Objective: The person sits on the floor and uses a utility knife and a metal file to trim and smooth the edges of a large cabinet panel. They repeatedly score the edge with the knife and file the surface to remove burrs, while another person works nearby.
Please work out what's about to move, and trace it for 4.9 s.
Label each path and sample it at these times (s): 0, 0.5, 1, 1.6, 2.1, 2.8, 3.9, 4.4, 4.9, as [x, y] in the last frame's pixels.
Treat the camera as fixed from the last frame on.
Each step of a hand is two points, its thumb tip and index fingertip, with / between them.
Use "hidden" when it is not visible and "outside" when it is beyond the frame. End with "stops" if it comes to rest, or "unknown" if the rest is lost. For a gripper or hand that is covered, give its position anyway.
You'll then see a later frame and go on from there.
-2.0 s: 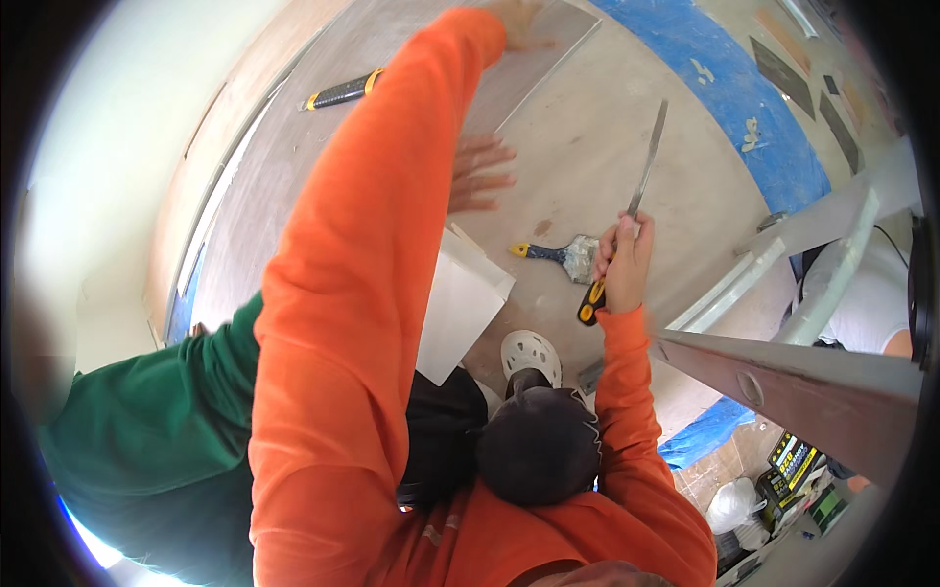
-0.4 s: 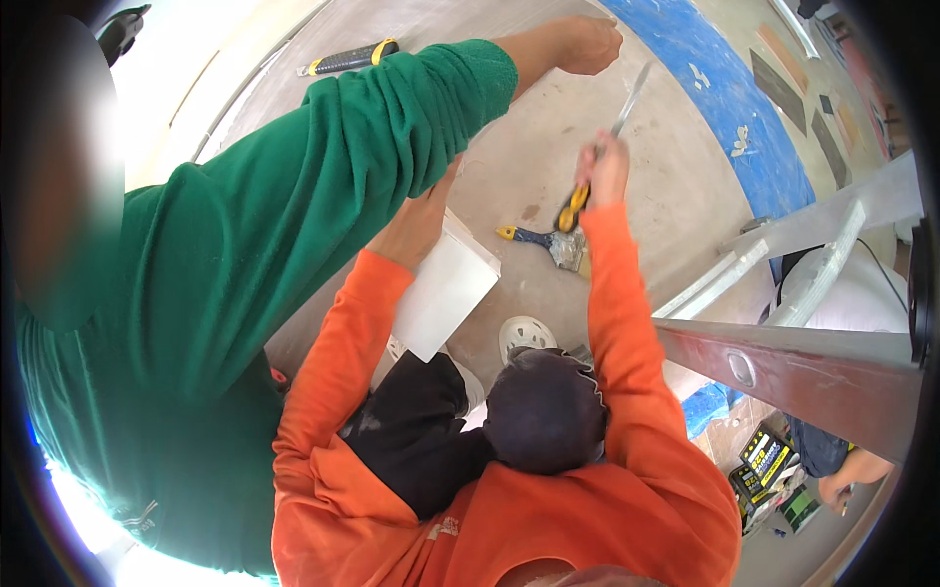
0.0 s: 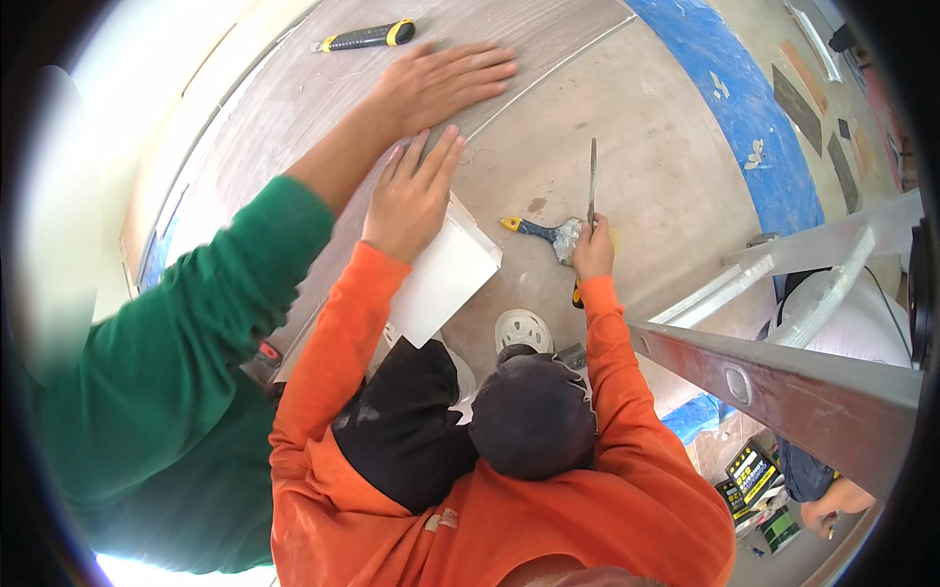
metal file with yellow and black handle: [590, 220] [599, 145] [631, 52] [660, 93] [609, 81] [613, 64] [583, 146] hidden hidden
black and yellow utility knife: [366, 37] [366, 37] [366, 37] [366, 37] [366, 37] [366, 37] [460, 126] hidden hidden
large grey wood-grain cabinet panel: [264, 147] [264, 147] [264, 147] [264, 147] [264, 147] [260, 277] [136, 358] stops
left hand: [430, 183]/[455, 144] [474, 149]/[492, 97] [581, 56]/[584, 14] [514, 129]/[507, 82] [375, 285]/[371, 263] [329, 318]/[348, 310] [336, 434]/[311, 422] outside unknown
right hand: [585, 219]/[589, 212] [596, 151]/[584, 157] [628, 66]/[627, 81] [651, 91]/[639, 91] [577, 56]/[589, 73] [567, 59]/[599, 71] [473, 164]/[555, 137] unknown

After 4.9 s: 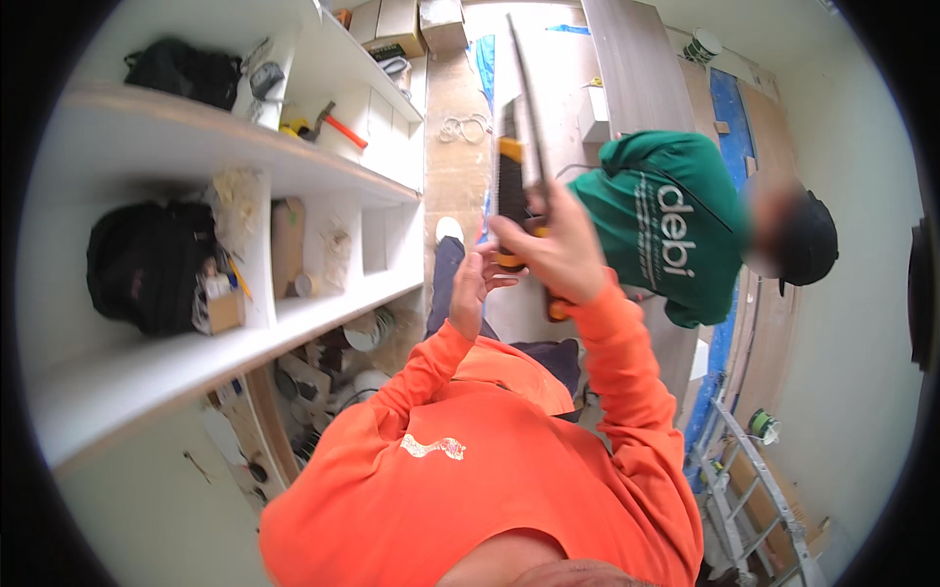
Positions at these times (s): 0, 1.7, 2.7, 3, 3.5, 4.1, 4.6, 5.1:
metal file with yellow and black handle: [542, 183] [668, 59] [728, 109] [748, 111] [756, 113] [733, 165] [687, 217] [695, 212]
black and yellow utility knife: [510, 198] outside [714, 0] [765, 44] [803, 118] [813, 185] [795, 218] [780, 225]
left hand: [469, 253]/[499, 240] outside outside/[709, 1] [763, 32]/[760, 36] [806, 111]/[805, 117] [820, 177]/[817, 184] [805, 213]/[799, 222] [795, 221]/[787, 231]
right hand: [496, 220]/[531, 203] [664, 59]/[664, 68] [731, 109]/[726, 119] [742, 106]/[738, 115] [744, 99]/[736, 103] [728, 151]/[721, 149] [684, 194]/[675, 197] [760, 197]/[756, 196]

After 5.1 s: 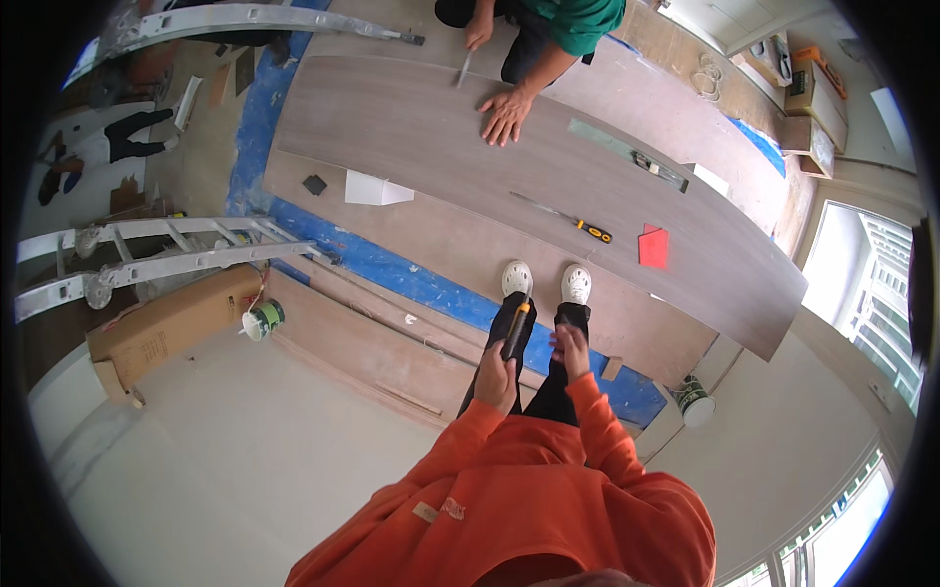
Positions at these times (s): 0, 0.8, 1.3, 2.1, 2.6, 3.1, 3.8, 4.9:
metal file with yellow and black handle: [566, 219] [566, 219] [566, 219] hidden hidden hidden hidden [774, 302]
black and yellow utility knife: [515, 330] [625, 430] [716, 456] [723, 381] [736, 363] [741, 382] [757, 318] [759, 300]
left hand: [513, 361]/[502, 340] [521, 358]/[509, 347] [694, 360]/[693, 359] [761, 361]/[761, 365] [747, 388]/[743, 391] [758, 364]/[755, 366] [638, 211]/[625, 208] [765, 361]/[774, 350]
right hand: [558, 325]/[557, 323] [603, 431]/[610, 439] [712, 458]/[705, 452] [722, 379]/[717, 380] [731, 362]/[725, 362] [738, 377]/[734, 376] [757, 316]/[763, 309] [784, 356]/[795, 347]

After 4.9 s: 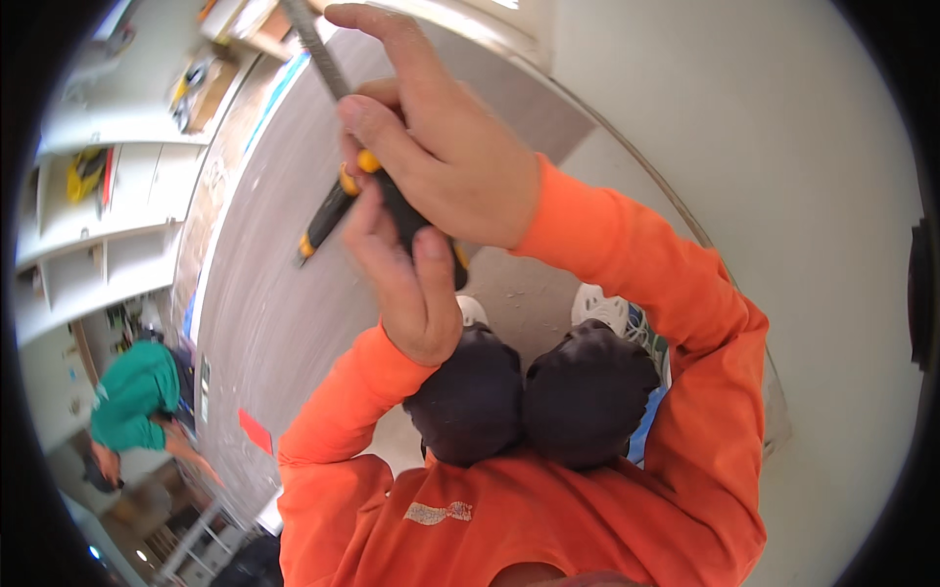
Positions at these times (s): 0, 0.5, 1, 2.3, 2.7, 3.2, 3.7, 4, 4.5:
metal file with yellow and black handle: [360, 132] [671, 193] [608, 186] [600, 251] [581, 202] [572, 215] [564, 221] [572, 178] [569, 183]
left hand: [418, 238]/[392, 173] [591, 148]/[564, 102] [568, 154]/[558, 113] [576, 164]/[563, 109] [567, 157]/[554, 107] [563, 157]/[547, 107] stops
right hand: [364, 126]/[351, 54] [642, 249]/[634, 222] [614, 226]/[597, 243] [612, 244]/[598, 259] [595, 213]/[587, 224] [594, 213]/[587, 229] [595, 218]/[584, 231] [597, 191]/[585, 201] [592, 194]/[578, 203]

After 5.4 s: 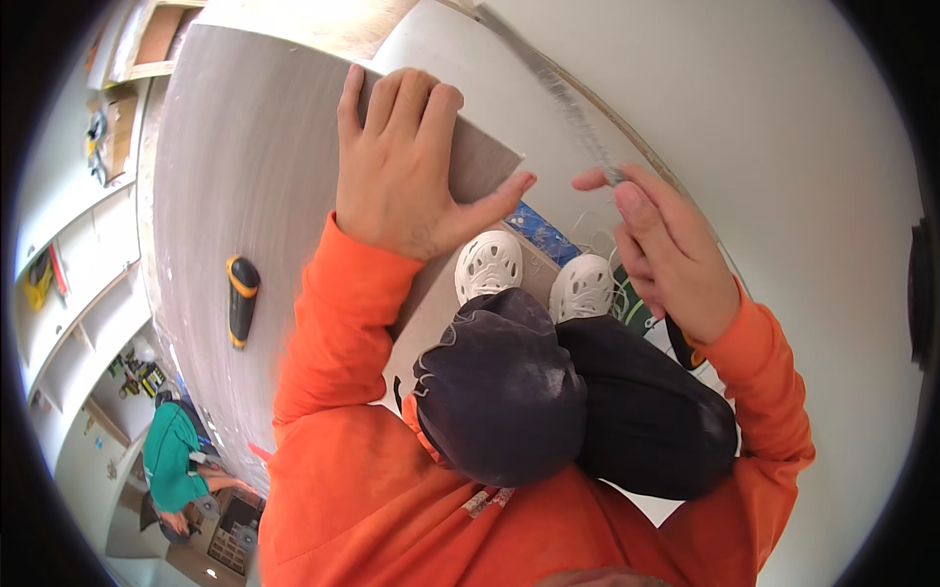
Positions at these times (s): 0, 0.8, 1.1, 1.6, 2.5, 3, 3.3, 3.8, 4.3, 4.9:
metal file with yellow and black handle: [605, 169] [562, 243] [538, 203] [550, 226] [564, 246] [562, 243] [555, 238] [548, 247] [542, 233] [536, 213]
left hand: [513, 176]/[455, 106] [523, 210]/[447, 130] [527, 208]/[446, 98] [521, 212]/[442, 105] [516, 224]/[442, 113] [511, 220]/[435, 113] stops
right hand: [632, 201]/[609, 235] [576, 254]/[570, 314] [548, 230]/[539, 258] [558, 242]/[551, 279] [570, 251]/[569, 298] [573, 249]/[572, 293] [560, 242]/[559, 284] [563, 264]/[553, 299] [548, 236]/[543, 272] [551, 230]/[541, 268]

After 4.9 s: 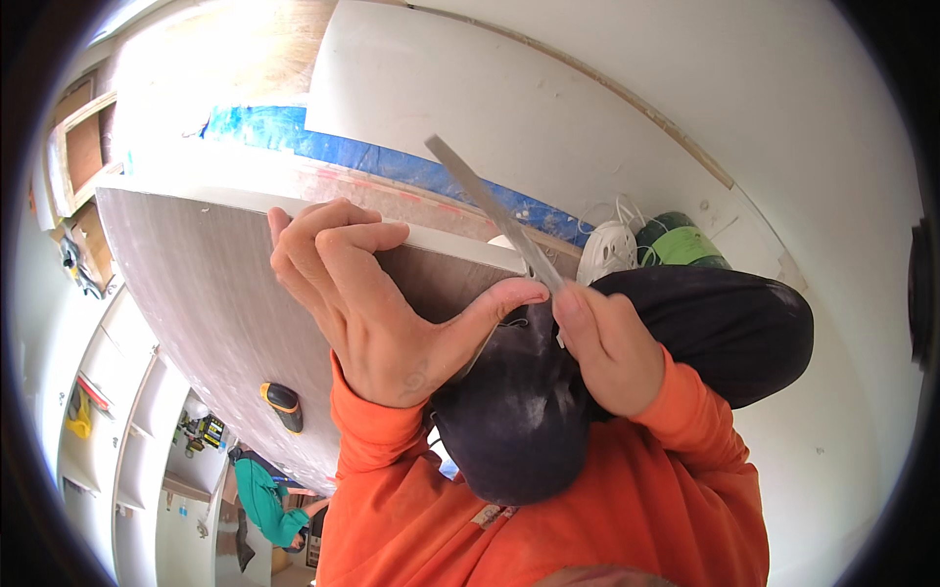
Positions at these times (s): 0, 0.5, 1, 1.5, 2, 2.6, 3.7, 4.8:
metal file with yellow and black handle: [543, 271] [550, 282] [554, 286] [541, 267] [514, 243] [528, 296] [479, 292] [674, 256]
left hand: [519, 290]/[389, 230] [522, 293]/[389, 233] [520, 293]/[386, 230] [530, 290]/[390, 230] [514, 285]/[395, 227] [474, 271]/[482, 248] [485, 275]/[478, 243] [496, 257]/[465, 232]
right hand: [563, 300]/[559, 326] [562, 298]/[563, 323] [562, 299]/[566, 325] [560, 290]/[563, 320] [536, 265]/[534, 285] [547, 319]/[531, 344] [514, 291]/[506, 303] [688, 284]/[657, 301]

